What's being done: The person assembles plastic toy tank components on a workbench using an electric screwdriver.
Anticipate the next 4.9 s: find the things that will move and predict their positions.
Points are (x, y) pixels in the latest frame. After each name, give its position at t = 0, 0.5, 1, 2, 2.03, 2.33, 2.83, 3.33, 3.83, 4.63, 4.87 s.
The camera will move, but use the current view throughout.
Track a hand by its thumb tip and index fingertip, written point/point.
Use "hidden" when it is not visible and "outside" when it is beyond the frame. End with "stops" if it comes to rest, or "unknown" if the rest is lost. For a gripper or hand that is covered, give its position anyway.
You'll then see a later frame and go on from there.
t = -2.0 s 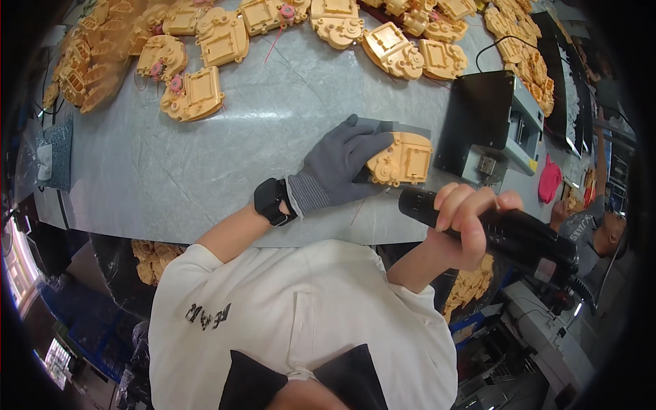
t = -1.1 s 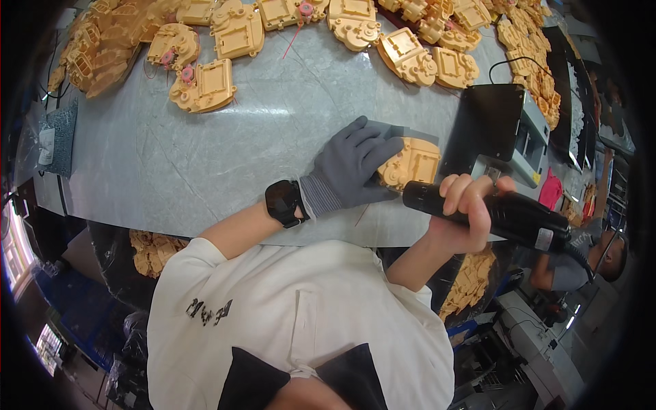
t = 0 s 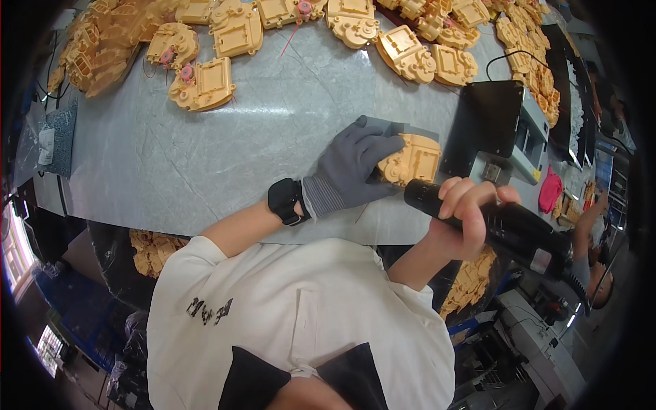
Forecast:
black electric screwdriver: (492, 220) (489, 221) (486, 221) (481, 228) (480, 222) (547, 283) (543, 228) (530, 207) (512, 161) (508, 157) (532, 237)
left hand: (389, 186)/(401, 141) (391, 190)/(402, 143) (391, 195)/(402, 142) (380, 188)/(400, 147) (377, 186)/(396, 146) (383, 182)/(396, 138) (378, 181)/(392, 135) (388, 187)/(393, 130) (386, 186)/(395, 133) (388, 188)/(396, 133) (396, 182)/(395, 117)

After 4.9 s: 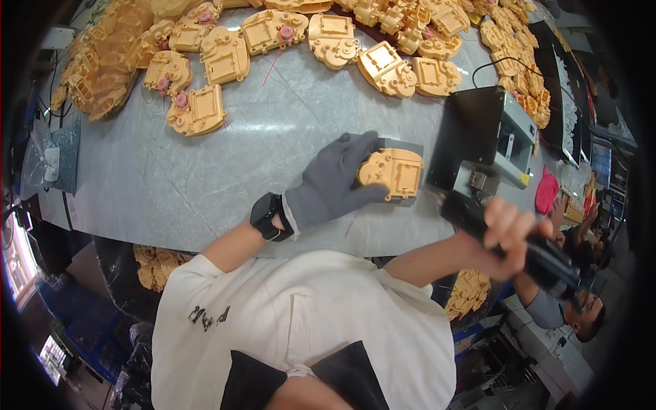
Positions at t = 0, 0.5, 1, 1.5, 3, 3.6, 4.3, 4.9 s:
black electric screwdriver: (510, 240) (491, 242) (458, 220) (472, 226) (450, 215) (450, 212) (516, 278) (533, 221)
tan plastic tank housing: (391, 173) (228, 216) (244, 217) hidden hidden hidden hidden hidden
tan plastic tank housing: (197, 111) (197, 111) (197, 111) (197, 111) (352, 187) (360, 176) (362, 172) (364, 170)
left hand: (378, 196)/(373, 134) (218, 233)/(207, 218) (217, 237)/(198, 219) (143, 285)/(124, 288) (347, 190)/(345, 154) (354, 167)/(359, 128) (377, 200)/(390, 147) (347, 197)/(360, 151)
right hand: (515, 252)/(551, 226) (502, 246)/(522, 225) (445, 214)/(471, 179) (476, 226)/(492, 199) (442, 208)/(459, 184) (445, 204)/(456, 180) (527, 276)/(545, 262) (526, 203)/(543, 195)

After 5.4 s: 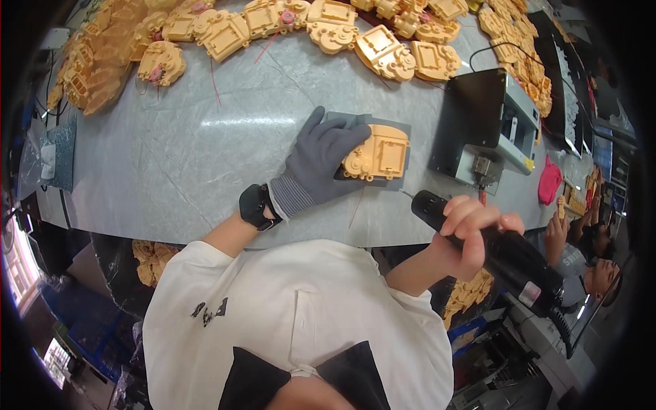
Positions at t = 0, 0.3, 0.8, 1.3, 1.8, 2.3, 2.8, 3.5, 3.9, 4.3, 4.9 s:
black electric screwdriver: (490, 244) (481, 234) (479, 221) (478, 213) (473, 208) (503, 243) (546, 214) (542, 211) (527, 230) (542, 209) (540, 234)
tan plastic tank housing: (376, 153) (381, 153) (383, 154) (385, 155) (385, 160) (378, 159) (361, 157) (370, 157) (373, 159) (371, 154) (366, 151)
left hand: (359, 179)/(365, 128) (356, 179)/(362, 133) (358, 181)/(363, 132) (360, 182)/(365, 132) (363, 184)/(365, 133) (354, 183)/(363, 141) (349, 179)/(358, 135) stops
right hand: (470, 238)/(514, 218) (458, 226)/(505, 200) (453, 216)/(494, 186) (450, 203)/(490, 176) (436, 194)/(478, 181) (499, 245)/(542, 219) (537, 190)/(556, 189) (536, 186)/(555, 187) (523, 203)/(542, 203) (537, 184)/(554, 184) (536, 207)/(554, 207)

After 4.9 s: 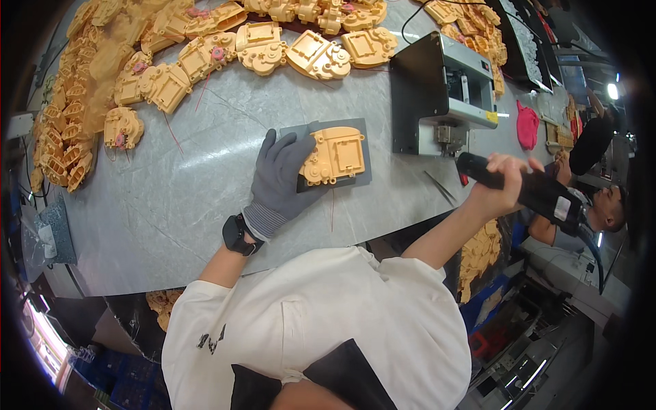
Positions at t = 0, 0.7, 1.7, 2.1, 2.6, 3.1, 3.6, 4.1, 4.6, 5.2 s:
black electric screwdriver: (523, 186) (520, 175) (523, 168) (500, 185) (520, 164) (514, 156) (515, 164) (447, 226) (434, 213) (423, 209)
tan plastic tank housing: (332, 155) (332, 156) (332, 156) (333, 158) (332, 156) (332, 157) (332, 156) (357, 156) stops
left hand: (323, 185)/(313, 142) (325, 185)/(314, 140) (324, 185)/(313, 141) (322, 184)/(313, 140) (324, 185)/(313, 142) (324, 185)/(314, 140) (325, 185)/(314, 141) (338, 187)/(339, 145) (338, 190)/(340, 145) (340, 192)/(342, 146)
right hand: (510, 160)/(530, 153) (510, 154)/(527, 149) (507, 146)/(526, 139) (486, 160)/(504, 152) (503, 143)/(522, 138) (493, 132)/(511, 125) (489, 144)/(509, 136) (415, 219)/(471, 174) (407, 209)/(446, 166) (383, 198)/(432, 168)

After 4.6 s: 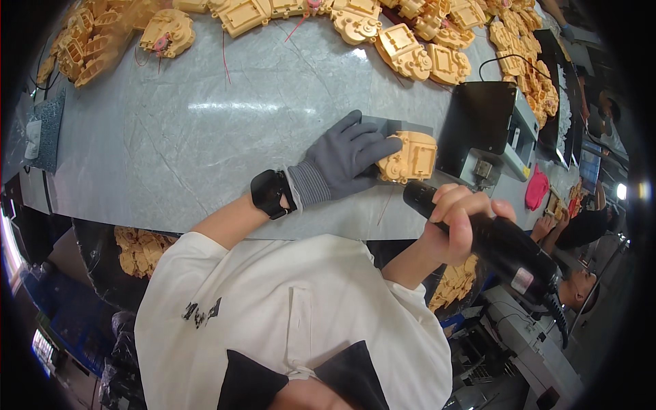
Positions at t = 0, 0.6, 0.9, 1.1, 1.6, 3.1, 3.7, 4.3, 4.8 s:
black electric screwdriver: (484, 234) (479, 228) (478, 226) (476, 224) (475, 222) (513, 177) (507, 162) (509, 166) (505, 171)
right hand: (461, 223)/(506, 199) (448, 206)/(496, 196) (441, 200)/(488, 194) (436, 198)/(481, 186) (436, 198)/(480, 181) (480, 144)/(517, 124) (465, 128)/(500, 108) (463, 130)/(503, 117) (458, 131)/(500, 126)

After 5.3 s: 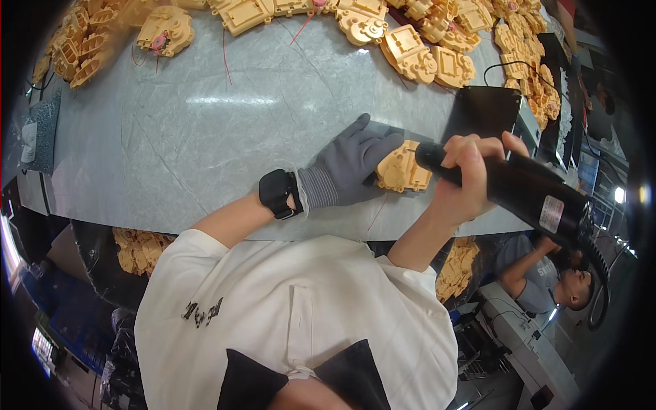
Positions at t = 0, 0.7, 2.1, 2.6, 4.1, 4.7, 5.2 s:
black electric screwdriver: (506, 181) (503, 178) (483, 229) (490, 229) (459, 217) (460, 211) (529, 256)
tan plastic tank housing: (405, 167) (404, 168) (384, 175) (284, 209) hidden hidden hidden
tan plastic tank housing: (242, 10) (242, 10) (242, 10) (242, 10) (348, 186) (369, 169) (400, 174)
left hand: (385, 189)/(397, 136) (383, 187)/(401, 139) (378, 175)/(363, 127) (246, 223)/(222, 204) (341, 213)/(359, 153) (364, 197)/(383, 128) (395, 177)/(407, 129)
right hand: (465, 143)/(510, 133) (453, 140)/(500, 136) (486, 217)/(506, 203) (508, 252)/(524, 204) (450, 210)/(474, 189) (456, 207)/(479, 187) (536, 252)/(552, 242)

